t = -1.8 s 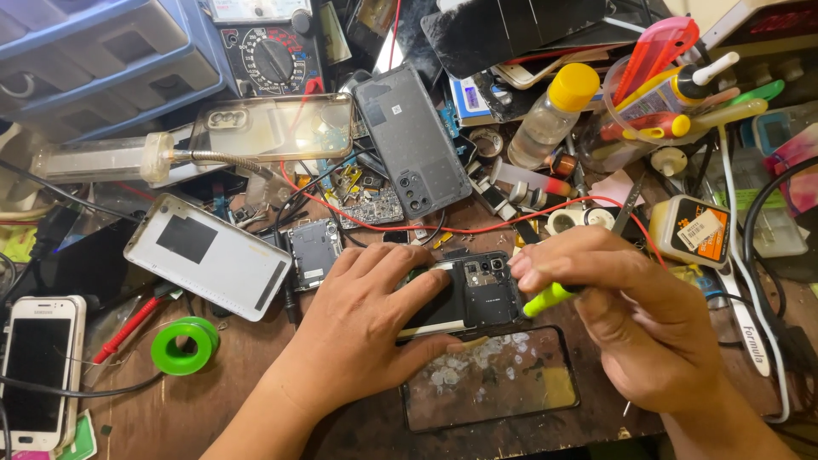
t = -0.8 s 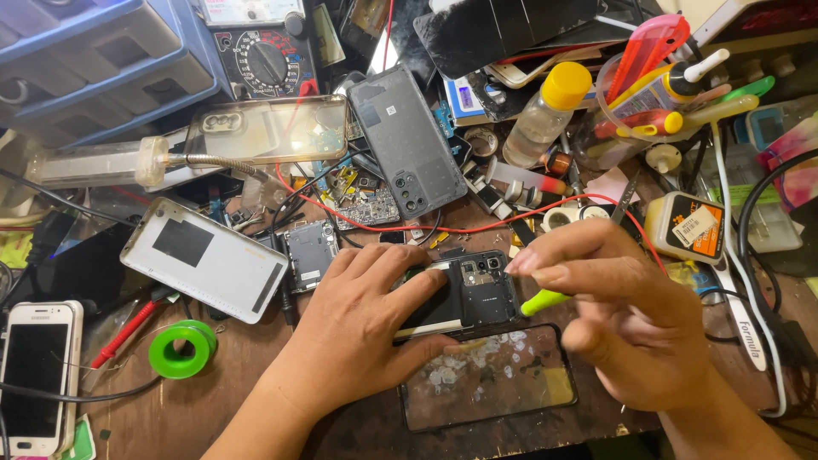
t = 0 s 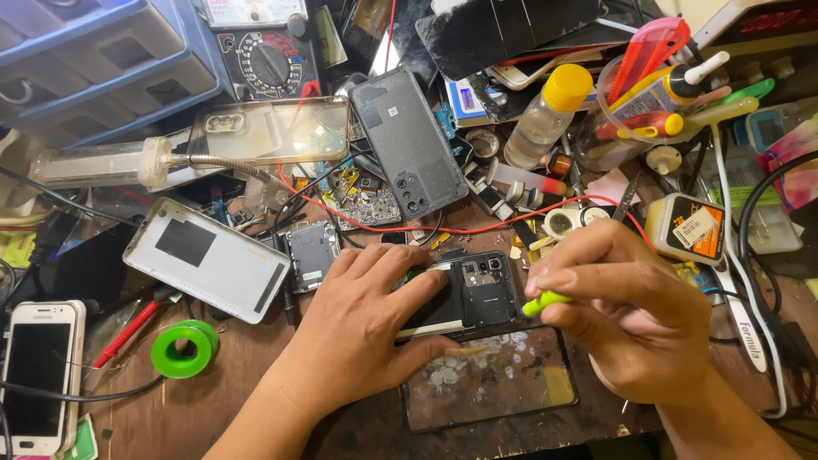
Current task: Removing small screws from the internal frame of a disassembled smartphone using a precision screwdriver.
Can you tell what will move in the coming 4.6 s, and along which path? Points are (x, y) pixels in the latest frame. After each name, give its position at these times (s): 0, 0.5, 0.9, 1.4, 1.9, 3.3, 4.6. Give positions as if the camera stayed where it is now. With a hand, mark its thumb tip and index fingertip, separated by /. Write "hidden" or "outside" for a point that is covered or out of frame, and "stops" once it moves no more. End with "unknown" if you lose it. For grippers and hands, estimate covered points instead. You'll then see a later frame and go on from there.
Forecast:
lime-green precision screwdriver: (547, 302) (596, 239) (561, 257) (455, 302) (456, 394) stops
left hand: (468, 347)/(435, 285) (469, 349)/(432, 287) (472, 333)/(440, 272) (398, 273)/(420, 274) (484, 365)/(473, 313) (482, 363)/(480, 319) (480, 359)/(480, 317)
right hand: (551, 318)/(554, 282) (620, 238)/(663, 212) (579, 267)/(624, 245) (532, 293)/(536, 280) (513, 309)/(520, 303) (508, 308)/(523, 304) (470, 241)/(473, 235)

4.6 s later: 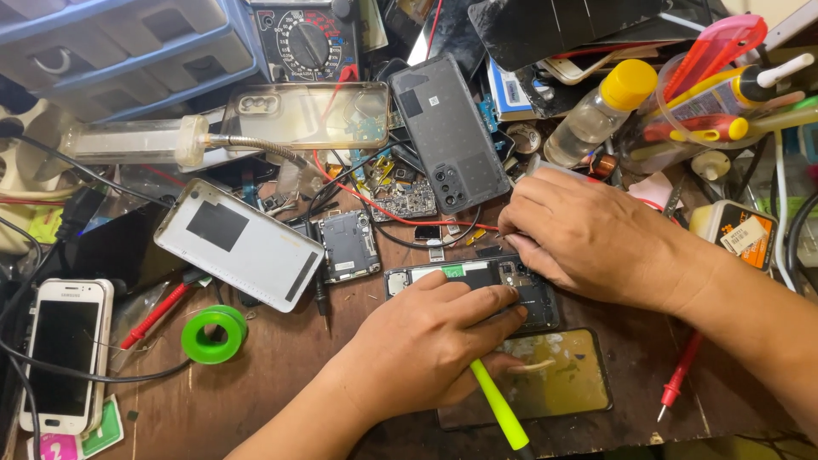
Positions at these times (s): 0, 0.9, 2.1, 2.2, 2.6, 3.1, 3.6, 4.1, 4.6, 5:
right hand: (509, 239)/(513, 233) (507, 235)/(508, 230) (548, 291)/(552, 285) (561, 321)/(567, 315) (552, 329)/(566, 327) (546, 320)/(560, 327) (556, 311)/(563, 307) (515, 240)/(523, 233) (512, 231)/(513, 228) (511, 231)/(511, 228)

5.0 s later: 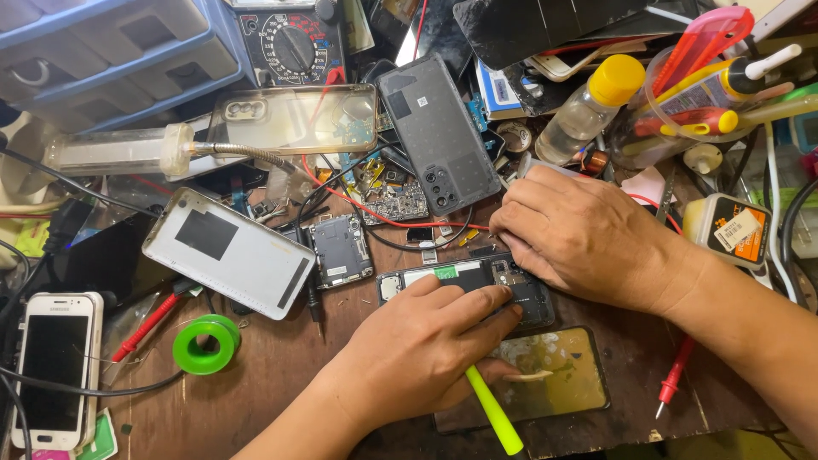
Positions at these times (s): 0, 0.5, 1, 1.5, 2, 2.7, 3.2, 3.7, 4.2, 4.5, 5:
lime-green precision screwdriver: (489, 404) (489, 404) (489, 404) (489, 404) (440, 352) (444, 324) (436, 350) (212, 293) (243, 303) (257, 297) (280, 301)
disassembled black smartphone with exposed internals: (465, 298) (466, 296) (466, 297) (466, 297) (470, 302) (466, 300) (480, 306) (314, 201) (328, 205) (345, 209) (364, 217)
left hand: (519, 371)/(516, 314) (519, 368)/(515, 314) (518, 369)/(514, 314) (518, 371)/(514, 314) (468, 303)/(457, 261) (460, 318)/(454, 260) (475, 316)/(448, 287) (282, 229)/(306, 189) (315, 232)/(309, 180) (331, 230)/(336, 216) (353, 232)/(347, 239)
right hand: (504, 231)/(504, 228) (509, 230)/(501, 221) (500, 237)/(494, 230) (505, 239)/(497, 225) (523, 334)/(515, 238) (518, 340)/(525, 255) (527, 322)/(526, 273) (492, 389)/(429, 291) (471, 401)/(435, 270) (510, 368)/(468, 244) (523, 411)/(477, 311)

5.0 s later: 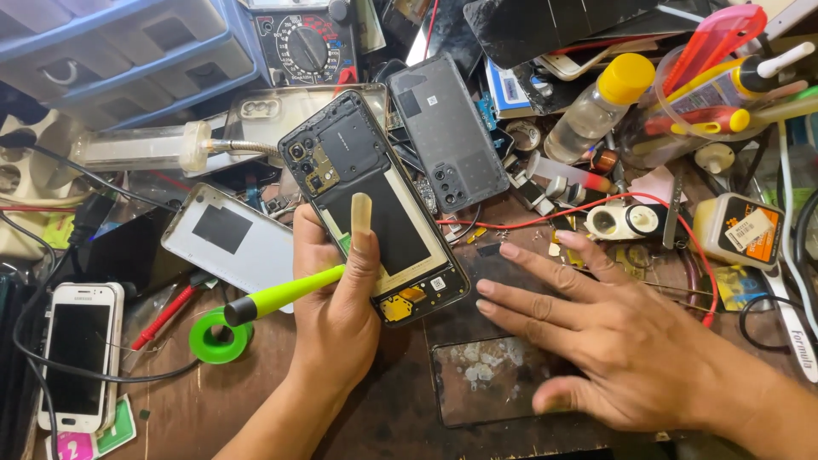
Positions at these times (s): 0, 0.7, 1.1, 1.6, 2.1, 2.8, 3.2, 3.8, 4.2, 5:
lime-green precision screwdriver: (291, 291) (346, 314) (371, 329) (343, 352) (313, 335) (336, 335) (365, 331) (464, 343) (618, 268) (601, 220)
disassembled black smartphone with exposed internals: (373, 211) (415, 230) (479, 218) (477, 294) (467, 297) (460, 299) (461, 298) (463, 289) (474, 297) (481, 289)
left hand: (363, 226)/(356, 233) (435, 259)/(403, 210) (405, 271)/(400, 230) (361, 258)/(356, 248) (321, 240)/(337, 233) (355, 236)/(358, 244) (387, 239)/(382, 239) (477, 269)/(458, 258) (502, 306)/(472, 246) (508, 328)/(500, 288)
right hand: (528, 405)/(483, 306) (504, 322)/(504, 229) (549, 233)/(535, 203) (519, 263)/(494, 253) (490, 335)/(484, 257) (484, 335)/(472, 250) (485, 338)/(476, 249) (519, 362)/(487, 324) (598, 291)/(594, 258) (583, 235)/(625, 187)

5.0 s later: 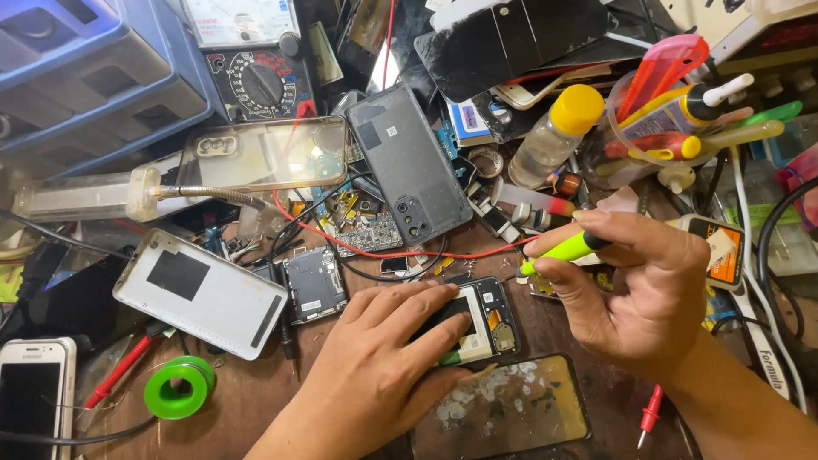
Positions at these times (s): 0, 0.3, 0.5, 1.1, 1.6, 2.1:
lime-green precision screwdriver: (560, 253) (555, 252) (552, 250) (515, 265) (520, 273) (523, 268)
right hand: (544, 268)/(581, 219) (538, 269)/(572, 216) (535, 263)/(565, 211) (512, 260)/(500, 230) (527, 281)/(513, 250) (528, 307)/(511, 251)

